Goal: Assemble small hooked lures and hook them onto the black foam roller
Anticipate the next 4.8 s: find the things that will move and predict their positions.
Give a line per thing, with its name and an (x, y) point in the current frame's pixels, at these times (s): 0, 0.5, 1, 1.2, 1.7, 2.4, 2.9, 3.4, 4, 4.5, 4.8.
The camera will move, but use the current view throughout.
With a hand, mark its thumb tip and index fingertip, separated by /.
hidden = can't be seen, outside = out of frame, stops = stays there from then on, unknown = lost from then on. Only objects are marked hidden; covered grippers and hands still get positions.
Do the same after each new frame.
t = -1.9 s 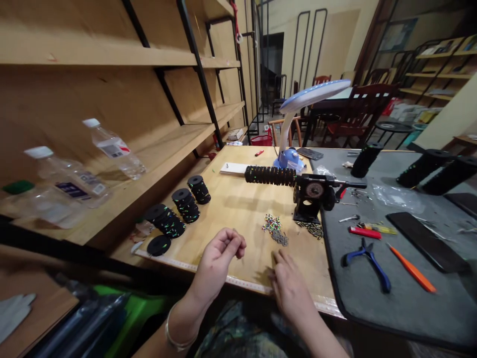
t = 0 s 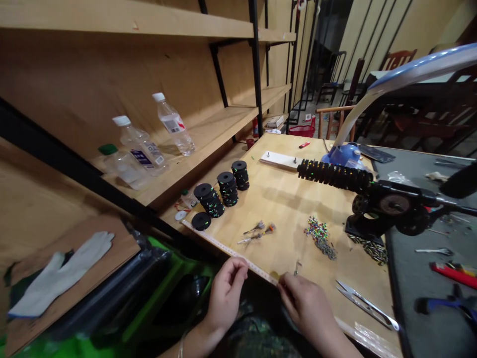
small hooked lure on thin line: (297, 267) (297, 267) (296, 266) (297, 265) (302, 267) hidden hidden (303, 289) (298, 285) (296, 283) (300, 279)
left hand: (247, 267)/(248, 273) (252, 304)/(265, 298) (257, 303)/(266, 284) (259, 303)/(266, 276) (262, 298)/(267, 277) (263, 297)/(265, 277) (264, 295)/(267, 278) (300, 291)/(304, 298) (294, 280)/(290, 288) (295, 282)/(289, 289) (292, 274)/(285, 284)
right hand: (284, 283)/(281, 293) (274, 278)/(273, 288) (270, 277)/(270, 286) (271, 278)/(269, 286) (298, 290)/(299, 303) (307, 295)/(313, 307) (310, 292)/(313, 304) (308, 291)/(307, 298) (313, 289)/(307, 293) (307, 287)/(306, 298) (312, 284)/(303, 285)

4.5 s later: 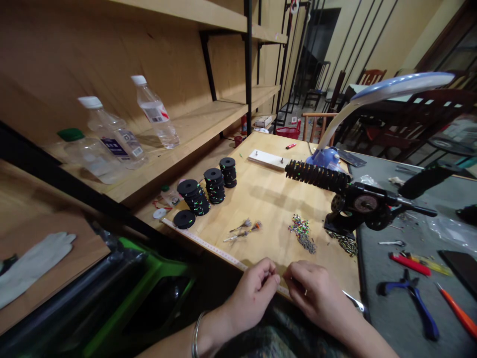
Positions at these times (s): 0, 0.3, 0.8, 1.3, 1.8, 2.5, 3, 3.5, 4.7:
small hooked lure on thin line: (282, 276) (286, 273) (287, 272) (284, 272) (288, 262) (285, 262) (281, 262) stops
left hand: (280, 276)/(275, 283) (278, 268)/(272, 278) (274, 264)/(268, 274) (271, 267)/(273, 268) (282, 272)/(282, 280) (275, 264)/(274, 269) (276, 265)/(275, 271) stops
right hand: (291, 280)/(290, 290) (296, 276)/(288, 278) (297, 271)/(293, 280) (295, 271)/(290, 280) (300, 269)/(290, 269) (296, 258)/(291, 266) (304, 251)/(297, 259) (289, 262)/(285, 268) (290, 262)/(283, 269)

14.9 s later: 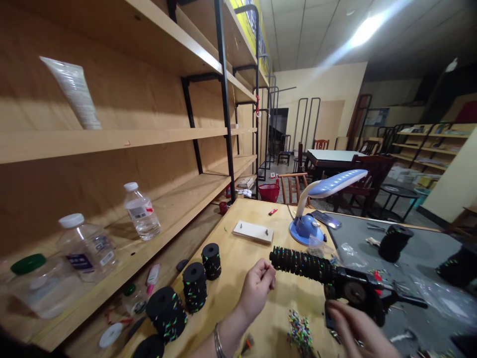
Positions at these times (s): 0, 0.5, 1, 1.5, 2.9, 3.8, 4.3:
left hand: (276, 266)/(272, 277) (272, 275)/(275, 287) (274, 257)/(285, 247) stops

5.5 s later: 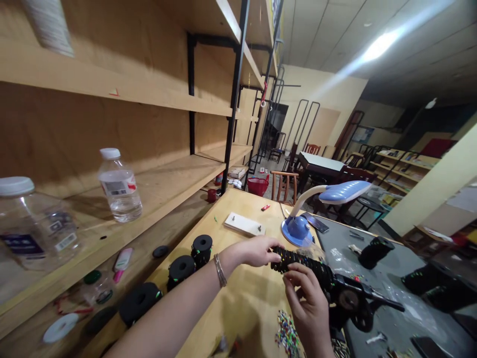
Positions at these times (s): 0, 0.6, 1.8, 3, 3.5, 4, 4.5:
tiny bead fastener: (284, 276) (280, 268) (277, 265) (278, 267) (277, 269) (278, 269) hidden
left hand: (280, 261)/(287, 253) (280, 260)/(284, 250) (280, 259)/(283, 249) (280, 260)/(284, 252) (277, 267)/(284, 247) (278, 265)/(285, 247) (273, 253)/(274, 244)
right hand: (287, 279)/(283, 281) (281, 272)/(279, 271) (278, 269)/(278, 266) (278, 272)/(276, 271) (277, 273)/(276, 270) (277, 273)/(276, 271) (286, 302)/(284, 292)

